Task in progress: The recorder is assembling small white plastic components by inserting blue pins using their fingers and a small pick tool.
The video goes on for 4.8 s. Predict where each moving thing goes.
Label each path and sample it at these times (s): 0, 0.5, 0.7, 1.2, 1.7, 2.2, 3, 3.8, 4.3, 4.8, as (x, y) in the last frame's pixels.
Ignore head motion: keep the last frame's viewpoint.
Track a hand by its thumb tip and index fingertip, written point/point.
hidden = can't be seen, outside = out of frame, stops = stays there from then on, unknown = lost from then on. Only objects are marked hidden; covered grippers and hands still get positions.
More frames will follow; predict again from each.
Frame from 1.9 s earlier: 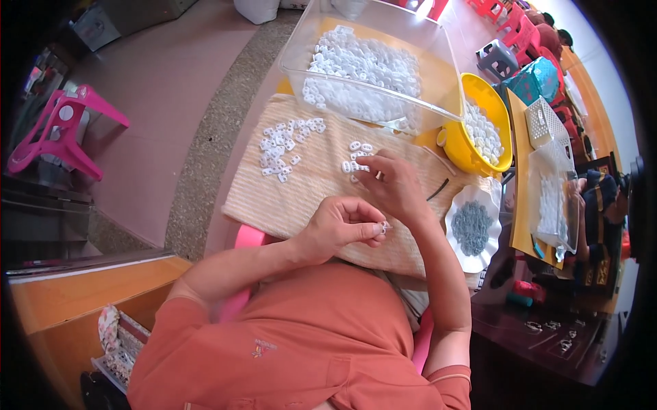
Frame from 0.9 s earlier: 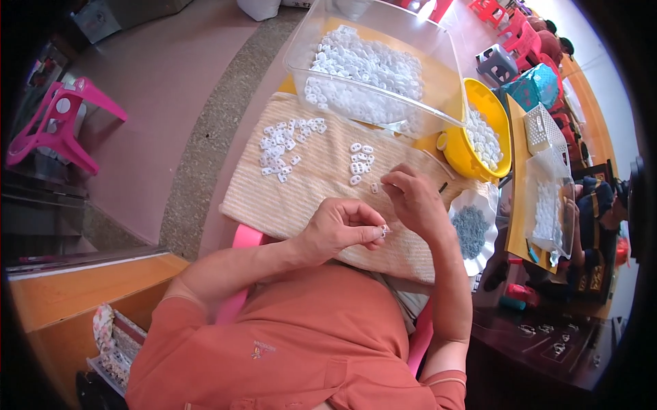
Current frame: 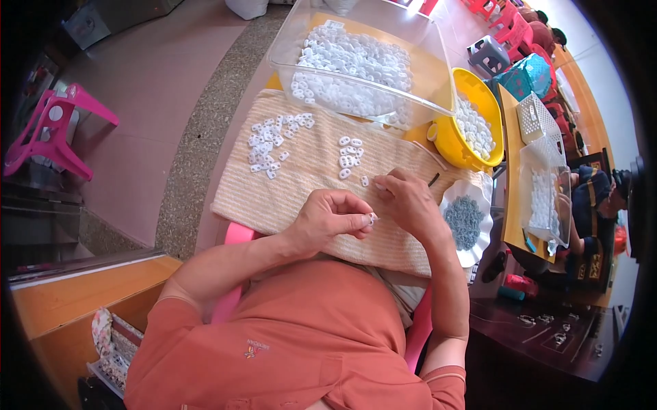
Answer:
white oval two-hole plastic shell: hidden (388, 202) (384, 212) (381, 215) (379, 216) (377, 217) (380, 221) (383, 225) hidden hidden
left hand: (365, 218)/(369, 214) (363, 213)/(367, 209) (363, 213)/(366, 209) (365, 215)/(368, 210) (364, 216)/(368, 211) (366, 217)/(371, 213) (368, 217)/(370, 218) (371, 224)/(371, 224) (371, 219)/(372, 217) (357, 195)/(355, 189)
right hand: (387, 193)/(380, 181) (386, 210)/(387, 195) (382, 222)/(382, 203) (378, 222)/(378, 203) (376, 224)/(376, 205) (375, 226)/(374, 205) (377, 230)/(379, 208) (374, 235)/(378, 220) (486, 145)/(493, 135) (374, 181)/(375, 170)

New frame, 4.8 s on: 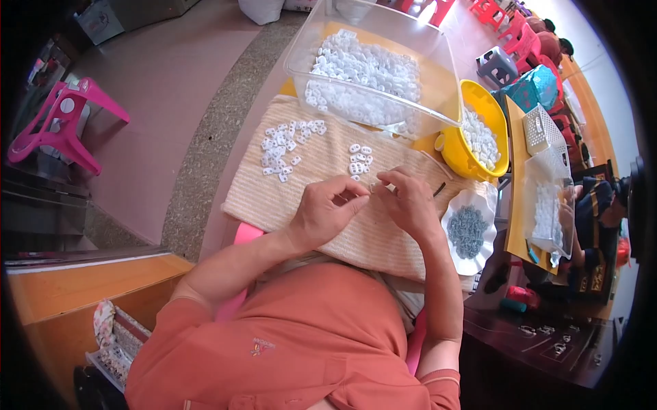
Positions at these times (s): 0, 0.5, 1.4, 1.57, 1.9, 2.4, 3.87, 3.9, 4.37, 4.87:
small white plastic insert: (372, 189) (369, 191) (379, 220) (380, 223) (383, 233) (385, 234) hidden hidden hidden hidden
left hand: (365, 201)/(364, 195) (363, 193)/(363, 191) (368, 217)/(373, 211) (373, 223)/(376, 218) (375, 234)/(375, 230) stops
right hand: (383, 188)/(384, 178) (378, 199)/(375, 189) (376, 227)/(376, 214) (380, 233)/(381, 221) (426, 240)/(429, 234) (448, 246)/(456, 239) (440, 250)/(449, 245) (440, 250)/(449, 245) stops

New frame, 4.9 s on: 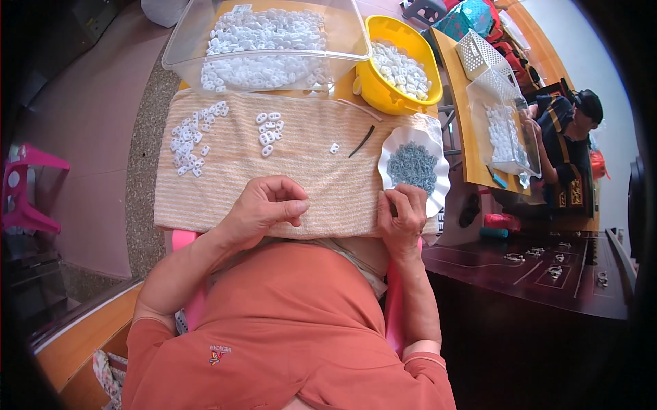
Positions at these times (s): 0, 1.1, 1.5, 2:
right hand: (386, 195)/(390, 195) (389, 194)/(391, 188) (387, 195)/(389, 191) (399, 192)/(401, 188)

